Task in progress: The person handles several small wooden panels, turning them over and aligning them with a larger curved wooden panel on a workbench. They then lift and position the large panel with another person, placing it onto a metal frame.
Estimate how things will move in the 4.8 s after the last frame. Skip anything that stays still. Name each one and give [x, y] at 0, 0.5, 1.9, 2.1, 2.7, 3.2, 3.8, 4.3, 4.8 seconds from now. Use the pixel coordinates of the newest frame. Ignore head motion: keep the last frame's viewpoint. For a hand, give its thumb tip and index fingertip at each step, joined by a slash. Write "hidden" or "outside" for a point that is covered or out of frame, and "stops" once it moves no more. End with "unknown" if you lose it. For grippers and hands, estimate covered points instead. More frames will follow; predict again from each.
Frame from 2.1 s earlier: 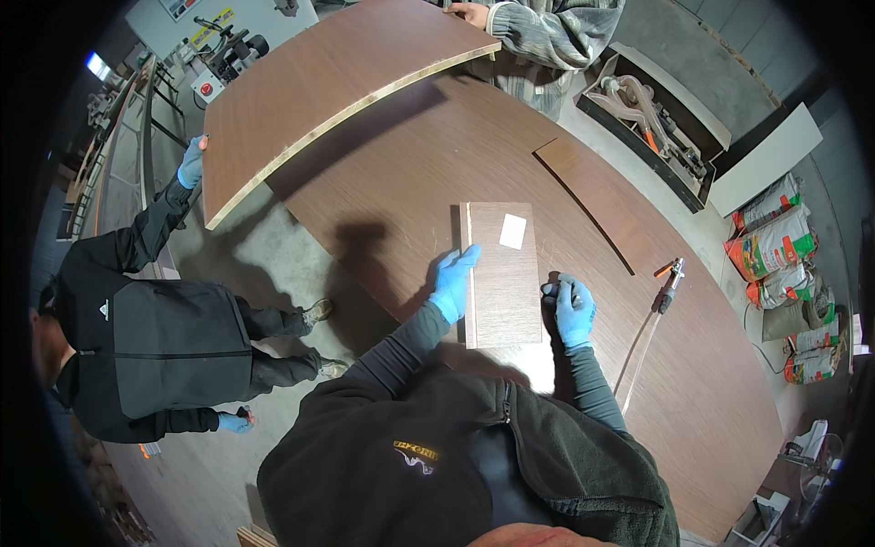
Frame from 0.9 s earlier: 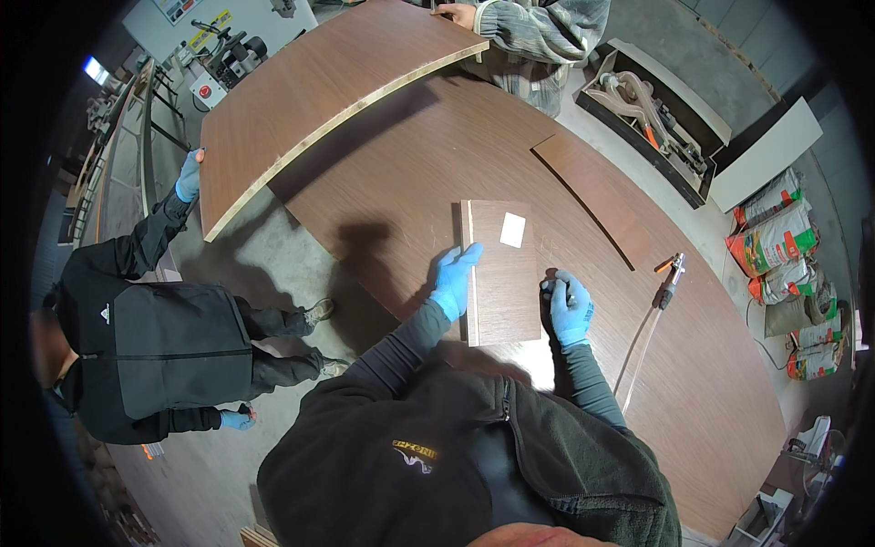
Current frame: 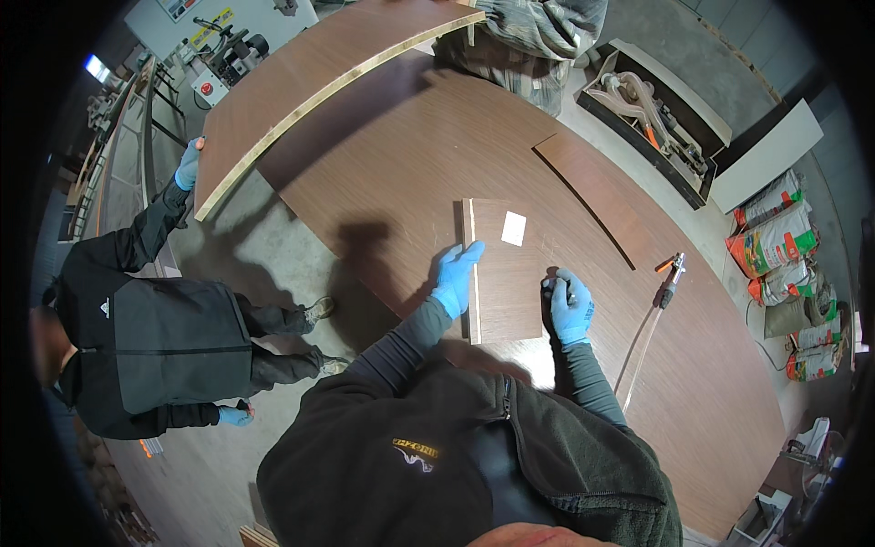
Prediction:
wide grooved wooden panel with white label: [502, 271] [501, 271] [508, 257] [501, 253] [495, 256] [497, 254] [502, 259] [500, 253] [502, 260]
left hand: [478, 245]/[483, 243] [477, 245]/[482, 243] [470, 235]/[480, 230] [458, 234]/[468, 227] [448, 239]/[458, 229] [451, 233]/[467, 225] [463, 245]/[475, 241] [463, 233]/[476, 227] [464, 238]/[476, 234]

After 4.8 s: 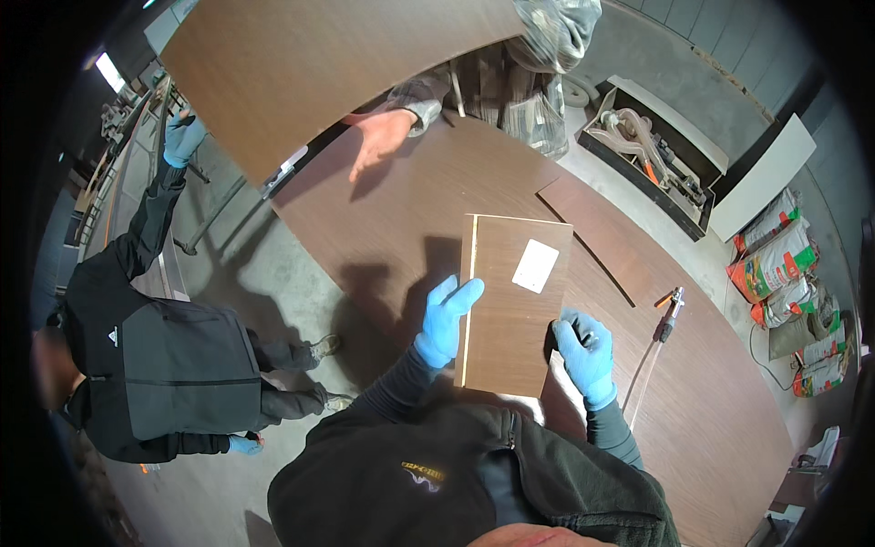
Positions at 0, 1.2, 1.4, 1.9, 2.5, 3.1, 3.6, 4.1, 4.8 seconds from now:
wide grooved wooden panel with white label: [510, 306] [511, 307] [511, 305] [501, 293] [507, 268] [543, 279] [546, 282] [518, 272] [505, 284]
narrow wooden panel with groove and drilled holes: [602, 235] [602, 235] [595, 229] [547, 247] [489, 262] [514, 274] [519, 275] [504, 279] [562, 266]
left hand: [475, 286]/[486, 282] [479, 282]/[489, 277] [478, 281]/[487, 276] [477, 265]/[486, 256] [478, 277]/[465, 247] [489, 303]/[490, 260] [497, 304]/[496, 265] [444, 257]/[474, 238] [467, 252]/[483, 247]
right hand: [560, 324]/[550, 320] [601, 285]/[631, 248] [601, 280]/[630, 249] [550, 325]/[592, 285] [553, 332]/[585, 293] [573, 304]/[589, 268] [572, 314]/[603, 271] [548, 365]/[579, 324] [583, 365]/[588, 350]

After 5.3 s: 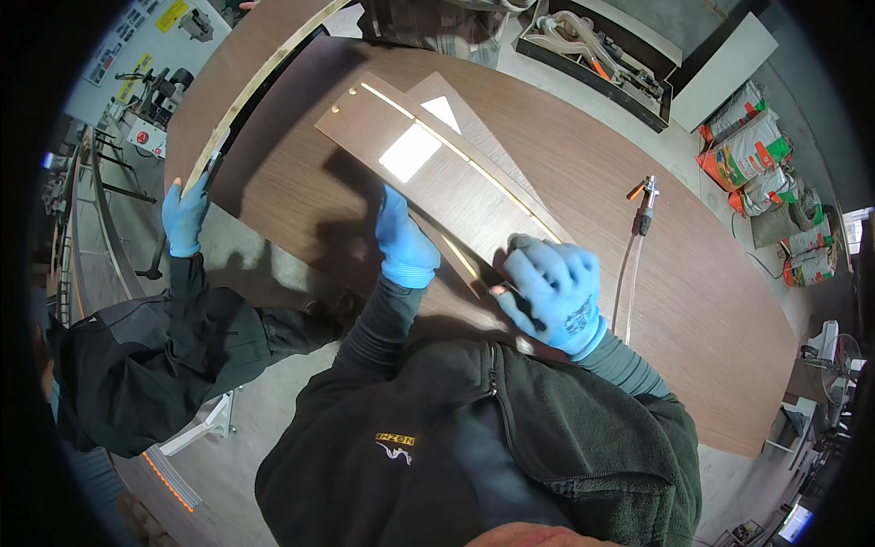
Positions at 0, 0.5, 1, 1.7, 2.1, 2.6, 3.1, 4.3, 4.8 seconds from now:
wide grooved wooden panel with white label: [451, 185] [475, 185] [494, 201] [523, 208] [524, 210] [526, 212] [528, 212] [503, 201] [501, 202]
narrow wooden panel with groove and drilled holes: [444, 181] [453, 183] [460, 192] [483, 184] [484, 186] [488, 192] [488, 191] [461, 189] [460, 190]
left hand: [386, 180]/[407, 162] [414, 180]/[427, 156] [440, 190]/[449, 170] [489, 211]/[473, 176] [486, 217]/[474, 181] [489, 222]/[474, 185] [487, 221]/[478, 184] [443, 209]/[445, 188] [442, 205]/[446, 196]
right hand: [504, 288]/[515, 252] [507, 256]/[540, 205] [533, 235]/[536, 194] [540, 182]/[540, 167] [546, 184]/[538, 173] [545, 182]/[536, 175] [545, 184]/[537, 179] [558, 191]/[546, 186] [558, 195]/[542, 196]

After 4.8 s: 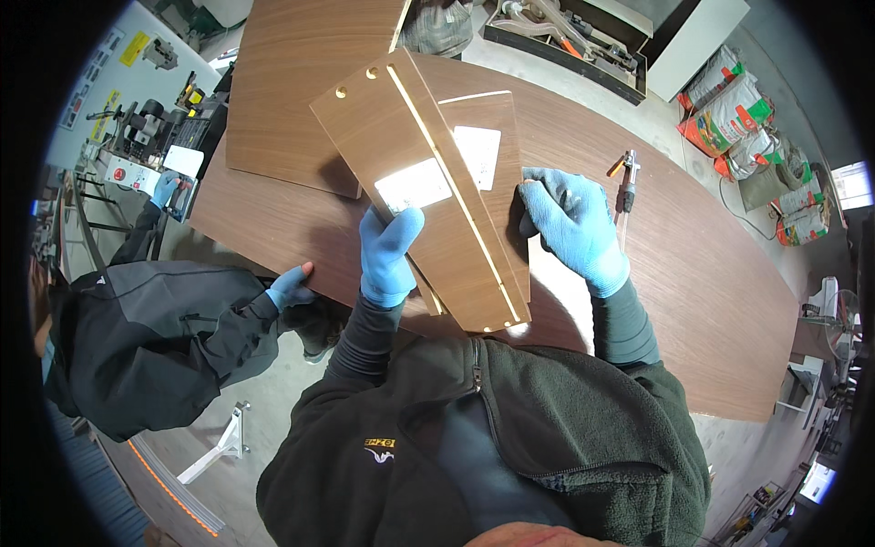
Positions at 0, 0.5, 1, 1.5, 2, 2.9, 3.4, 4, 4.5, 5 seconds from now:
wide grooved wooden panel with white label: [472, 198] [468, 195] [475, 198] [497, 218] [498, 217] [450, 177] [453, 180] [455, 187] [455, 188] [447, 179]
narrow wooden panel with groove and drilled holes: [428, 191] [425, 191] [430, 188] [451, 198] [451, 195] [410, 188] [414, 186] [423, 193] [422, 193] [415, 190]
left hand: [412, 209]/[415, 199] [408, 207]/[410, 198] [423, 212]/[418, 200] [459, 235]/[445, 197] [459, 234]/[446, 194] [380, 199]/[387, 175] [389, 198]/[396, 174] [393, 192]/[404, 172] [391, 191]/[408, 174] [377, 192]/[390, 174]
right hand: [528, 185]/[513, 187] [525, 182]/[510, 182] [528, 174]/[521, 167] [501, 150]/[496, 145] [513, 152]/[499, 150] [550, 199]/[535, 182] [514, 198]/[521, 224] [520, 203]/[516, 225] [524, 208]/[508, 214] [519, 222]/[500, 224]

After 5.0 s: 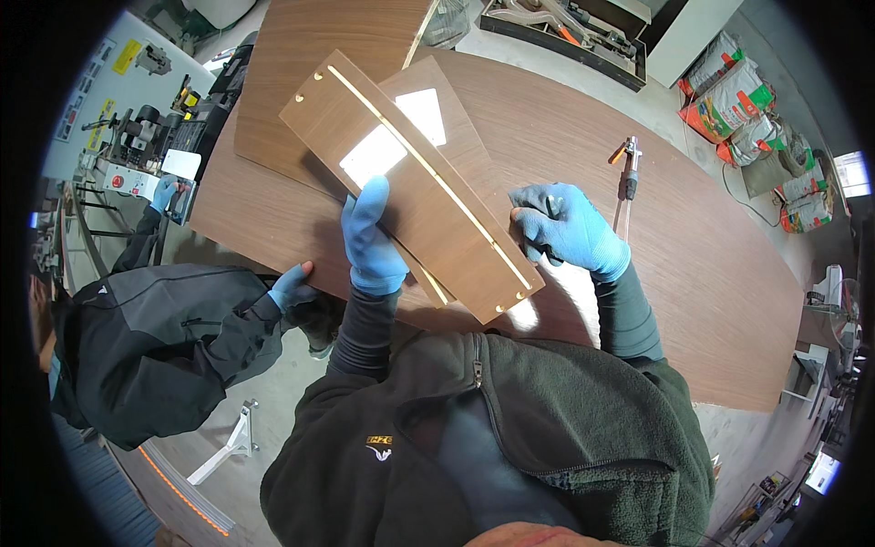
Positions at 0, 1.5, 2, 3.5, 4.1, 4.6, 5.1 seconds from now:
wide grooved wooden panel with white label: [444, 171] [431, 176] [435, 180] [426, 167] [451, 166] [464, 178] [465, 181]
narrow wooden panel with groove and drilled holes: [412, 183] [411, 183] [423, 187] [412, 174] [448, 169] [458, 171] [452, 186]
left hand: [372, 187]/[386, 168] [368, 179]/[375, 165] [369, 172]/[390, 161] [372, 185]/[379, 169] [415, 187]/[409, 170] [426, 191]/[420, 176] [420, 188]/[423, 167]
right hand: [519, 213]/[500, 215] [524, 222]/[526, 239] [532, 214]/[526, 222] [521, 225]/[523, 204] [520, 215]/[517, 220] [517, 215]/[520, 234] [539, 223]/[525, 217]

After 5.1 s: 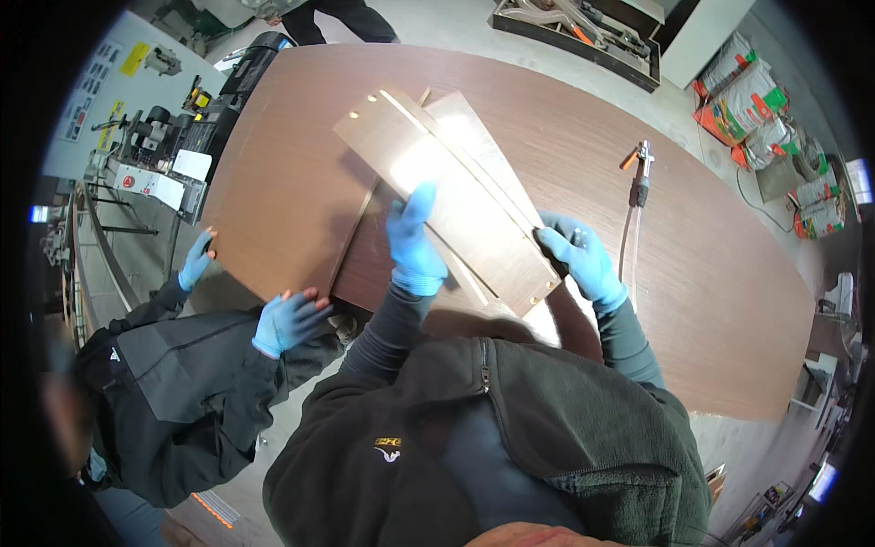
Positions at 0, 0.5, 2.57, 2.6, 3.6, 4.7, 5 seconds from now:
wide grooved wooden panel with white label: [472, 189] [499, 150] hidden hidden hidden hidden hidden
narrow wooden panel with groove and drilled holes: [451, 201] [488, 128] [437, 291] [437, 291] hidden hidden hidden
left hand: [425, 196]/[429, 174] [471, 115]/[457, 119] [406, 484]/[407, 471] [407, 488]/[409, 475] [473, 525]/[471, 515] outside outside
right hand: [546, 232]/[533, 225] [574, 233]/[569, 227] [425, 326]/[419, 305] [412, 342]/[405, 324] [415, 456]/[416, 452] [456, 515]/[452, 511] [466, 524]/[461, 520]

